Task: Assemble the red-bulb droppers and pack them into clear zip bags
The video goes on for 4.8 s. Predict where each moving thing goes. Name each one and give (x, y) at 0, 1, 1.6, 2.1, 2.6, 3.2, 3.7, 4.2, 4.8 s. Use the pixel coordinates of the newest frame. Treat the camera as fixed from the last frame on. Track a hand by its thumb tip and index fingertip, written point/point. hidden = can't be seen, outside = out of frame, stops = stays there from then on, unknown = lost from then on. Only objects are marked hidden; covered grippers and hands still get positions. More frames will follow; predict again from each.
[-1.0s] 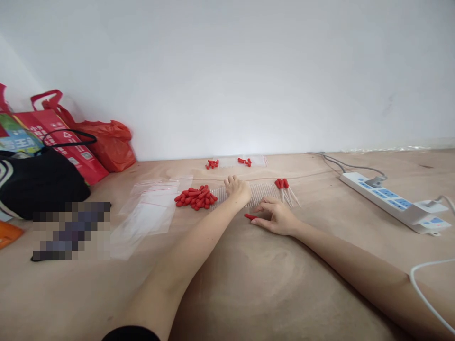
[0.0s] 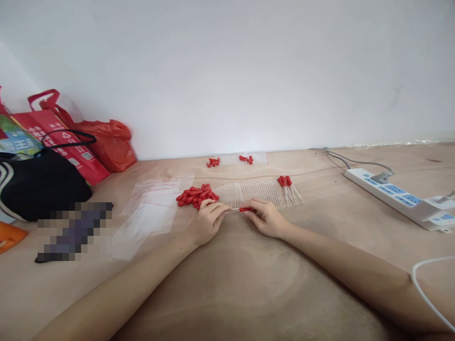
red rubber bulb: (245, 209) (248, 216) (248, 217) (249, 204) (279, 168) (285, 177) (282, 176) (280, 181) (280, 183)
clear glass dropper tube: (234, 210) (238, 217) (238, 217) (237, 210) (285, 185) (291, 192) (286, 192) (287, 194) hidden
left hand: (226, 212)/(233, 211) (229, 217)/(241, 218) (231, 219)/(245, 218) (234, 214)/(239, 208) (236, 217)/(236, 206) (236, 216)/(237, 208) (236, 217)/(237, 210) (236, 215)/(237, 210) (215, 200)/(213, 193)
right hand: (248, 213)/(239, 211) (247, 219)/(242, 220) (245, 223)/(242, 220) (244, 213)/(245, 203) (275, 175)/(274, 172) (286, 183)/(286, 177) (284, 181)/(284, 176) (285, 179)/(285, 177) (280, 189)/(282, 192)

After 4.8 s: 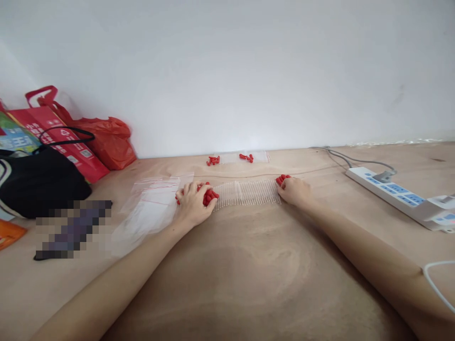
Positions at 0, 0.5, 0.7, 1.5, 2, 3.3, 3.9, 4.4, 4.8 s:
red rubber bulb: hidden hidden (217, 196) (231, 211) (231, 210) (236, 218) (235, 216) (229, 217) (230, 220)
clear glass dropper tube: hidden hidden (263, 181) (247, 208) (244, 208) (245, 217) (244, 215) (243, 214) (243, 218)
left hand: (215, 199)/(213, 192) (221, 196)/(220, 194) (221, 193)/(220, 195) (233, 215)/(230, 212) (233, 212)/(237, 209) (237, 219)/(240, 222) (236, 217)/(239, 219) (237, 216)/(238, 219) (239, 221)/(239, 222)
right hand: (280, 187)/(282, 191) (280, 185)/(282, 186) (267, 187)/(269, 188) (256, 211)/(248, 208) (254, 214)/(246, 212) (260, 212)/(247, 213) (254, 214)/(248, 214) (254, 215)/(249, 216) (249, 217)/(246, 222)

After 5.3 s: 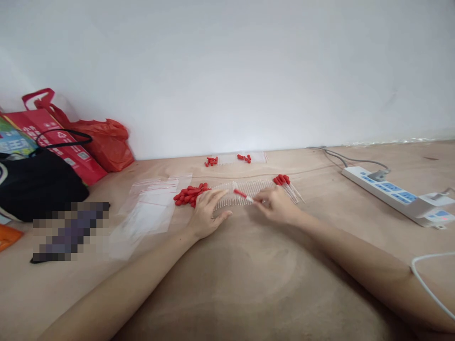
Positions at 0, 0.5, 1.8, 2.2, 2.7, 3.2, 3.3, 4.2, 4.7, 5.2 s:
red rubber bulb: (240, 193) (279, 177) (275, 177) (275, 177) (275, 177) (275, 177) (275, 177) (275, 177) hidden hidden
red rubber bulb: hidden hidden (226, 204) (231, 209) (231, 206) (232, 215) (232, 215) (231, 217) (278, 169) (274, 179)
clear glass dropper tube: hidden hidden (272, 180) (244, 202) (243, 206) (242, 214) (243, 214) (242, 216) (285, 183) hidden
left hand: (230, 210)/(229, 196) (223, 206)/(219, 199) (224, 206)/(229, 203) (232, 210)/(230, 207) (231, 207)/(234, 209) (233, 214)/(237, 218) (234, 214)/(237, 218) (236, 218)/(238, 219) (219, 203)/(216, 195) (219, 206)/(209, 202)
right hand: (257, 202)/(255, 205) (283, 184)/(285, 184) (272, 184)/(273, 186) (254, 205)/(248, 203) (251, 210)/(246, 209) (253, 213)/(245, 213) (254, 212)/(247, 213) (246, 217)/(247, 221) (281, 179)/(281, 177) (278, 184)/(281, 184)

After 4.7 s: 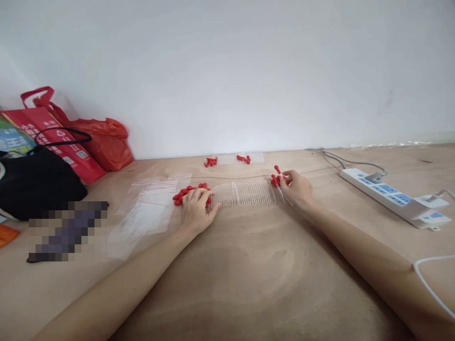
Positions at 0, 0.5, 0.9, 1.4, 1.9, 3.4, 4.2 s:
red rubber bulb: (277, 170) (272, 180) stops
clear glass dropper tube: (284, 184) hidden hidden hidden (283, 196) stops
red rubber bulb: hidden hidden hidden hidden (222, 200) (232, 214) (232, 219)
clear glass dropper tube: hidden hidden hidden hidden (256, 187) (243, 212) (242, 217)
left hand: (218, 203)/(215, 196) (218, 206)/(208, 202) (215, 201)/(207, 197) (215, 198)/(207, 197) (221, 204)/(220, 204) (234, 216)/(236, 217) (237, 220)/(238, 222)
right hand: (280, 179)/(280, 178) (277, 185)/(280, 185) (274, 189)/(275, 193) (272, 186)/(274, 189) (262, 194)/(256, 189) (252, 212)/(246, 214) (244, 216)/(244, 221)

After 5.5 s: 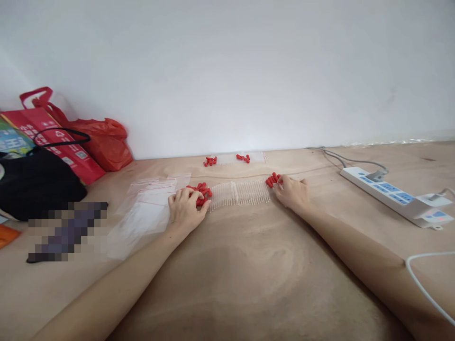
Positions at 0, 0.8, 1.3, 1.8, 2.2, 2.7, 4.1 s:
clear glass dropper tube: hidden hidden (247, 203) (240, 216) (241, 211) (239, 213) (238, 220)
left hand: (208, 201)/(201, 200) (213, 193)/(206, 194) (220, 213)/(218, 213) (228, 220)/(224, 217) (226, 212)/(225, 211) (227, 212)/(230, 215) (232, 220)/(232, 223)
right hand: (276, 185)/(279, 186) (274, 190)/(274, 192) (258, 207)/(261, 207) (247, 220)/(253, 214) (249, 211)/(252, 213) (246, 213)/(248, 215) (241, 220)/(245, 226)

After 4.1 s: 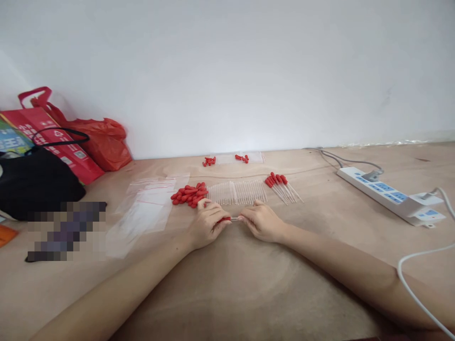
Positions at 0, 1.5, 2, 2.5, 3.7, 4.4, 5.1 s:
red rubber bulb: (226, 220) (268, 181) stops
clear glass dropper tube: (236, 219) hidden hidden hidden (276, 195) stops
red rubber bulb: hidden hidden hidden (211, 200) (228, 214) stops
clear glass dropper tube: hidden hidden hidden (260, 188) (241, 214) stops
left hand: (230, 220)/(230, 222) (206, 201)/(200, 204) (205, 200)/(201, 203) (209, 203)/(207, 205) (232, 214)/(232, 216) (233, 218)/(233, 222) (233, 217)/(234, 220)
right hand: (239, 219)/(243, 225) (266, 187)/(269, 190) (265, 189)/(267, 192) (264, 188)/(266, 193) (251, 216)/(245, 215) (252, 217)/(247, 220) (243, 219)/(242, 222)

